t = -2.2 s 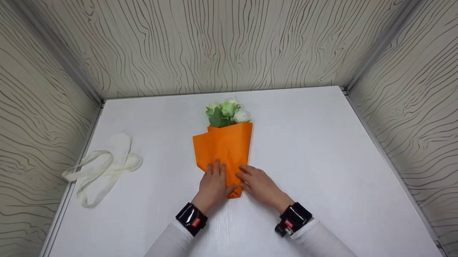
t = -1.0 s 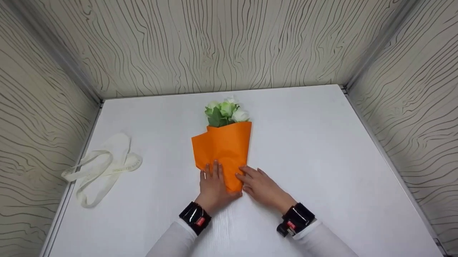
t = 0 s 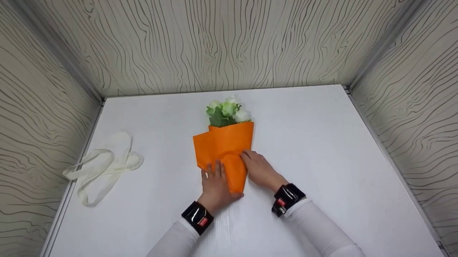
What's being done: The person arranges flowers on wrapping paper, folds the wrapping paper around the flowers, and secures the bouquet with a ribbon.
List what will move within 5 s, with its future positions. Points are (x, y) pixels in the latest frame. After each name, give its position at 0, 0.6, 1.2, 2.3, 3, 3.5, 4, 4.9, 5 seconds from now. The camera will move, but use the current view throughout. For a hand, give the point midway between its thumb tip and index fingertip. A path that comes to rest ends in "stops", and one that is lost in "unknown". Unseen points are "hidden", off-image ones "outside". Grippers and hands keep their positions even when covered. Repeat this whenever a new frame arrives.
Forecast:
left hand: (238, 184) (238, 185) (238, 184) (238, 188) (238, 183) (238, 183) (239, 179) (226, 169) (225, 168)
right hand: (250, 165) (255, 150) (247, 198) (256, 163) (256, 163) (262, 147) (252, 165) (242, 184) (242, 184)

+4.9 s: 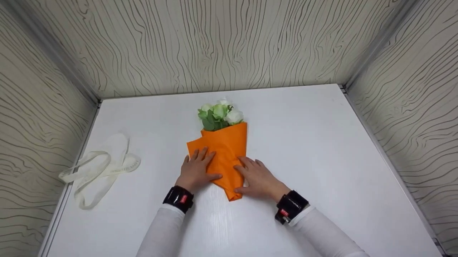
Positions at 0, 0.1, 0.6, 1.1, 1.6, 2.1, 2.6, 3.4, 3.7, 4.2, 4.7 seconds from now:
flower bouquet in orange wrapping paper: (223, 148) (223, 148) (223, 148) (223, 148) (223, 148) (224, 149) (225, 147) (251, 127) (253, 124) stops
left hand: (223, 169) (222, 169) (218, 158) (218, 152) (215, 151) (227, 185) (227, 187) unknown

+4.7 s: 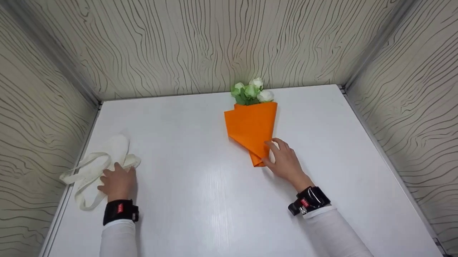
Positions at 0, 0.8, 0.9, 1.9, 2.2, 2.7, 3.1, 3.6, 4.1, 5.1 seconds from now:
cream ribbon with gold lettering: (104, 170) (182, 163) (192, 165) (210, 169) (214, 170) (214, 169) (217, 170) (227, 170) (225, 156) (227, 154)
left hand: (133, 172) (217, 185) (225, 190) (225, 181) (217, 174) (235, 195) (238, 183) (228, 178) (184, 164) (140, 165)
right hand: (269, 157) (247, 170) (241, 175) (246, 184) (249, 173) (243, 171) (235, 184) (250, 173) (290, 153) (340, 137)

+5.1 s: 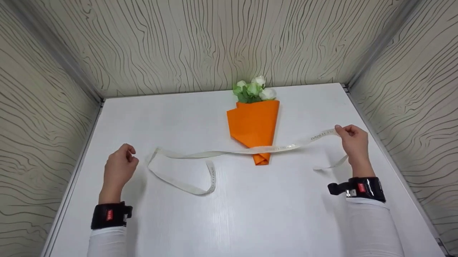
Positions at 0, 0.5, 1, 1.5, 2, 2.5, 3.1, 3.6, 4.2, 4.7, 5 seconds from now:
cream ribbon with gold lettering: (229, 152) (229, 152) (231, 139) (231, 131) (233, 132) (233, 126) (231, 128) (232, 163) (233, 166) stops
left hand: (142, 162) (189, 161) (166, 156) (156, 145) (155, 144) (128, 140) (89, 143) (125, 182) (135, 181) (172, 180) (169, 182)
right hand: (343, 136) (324, 141) (343, 138) (353, 127) (368, 123) (369, 123) (380, 129) (367, 151) (330, 152) (317, 159) (318, 162)

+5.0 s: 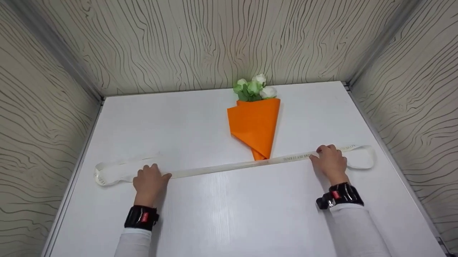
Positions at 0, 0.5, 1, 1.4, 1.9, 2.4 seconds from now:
flower bouquet in orange wrapping paper: (256, 120) (256, 120) (254, 120) (247, 121) (244, 121) (242, 120)
left hand: (170, 180) (193, 172) (230, 169) (251, 162) stops
right hand: (319, 160) (284, 150) (269, 152) (261, 152) (259, 152) (257, 149)

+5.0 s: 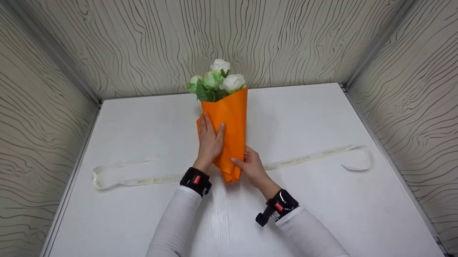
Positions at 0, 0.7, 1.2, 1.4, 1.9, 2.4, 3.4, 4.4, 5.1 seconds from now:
flower bouquet in orange wrapping paper: (225, 120) (229, 120) (232, 126) (232, 134) (232, 152) (234, 155) (232, 150) (234, 146) (234, 146)
cream ribbon with gold lettering: (230, 173) (230, 173) (230, 173) (230, 173) (230, 173) (230, 173) (232, 163) (232, 158) (232, 155)
left hand: (221, 125) (229, 139) (235, 149) (236, 155) (233, 171) (231, 167) (237, 174) (196, 174) (179, 164)
right hand: (238, 159) (240, 158) (242, 165) (245, 165) (245, 178) (248, 181) (245, 172) (290, 160) (301, 155)

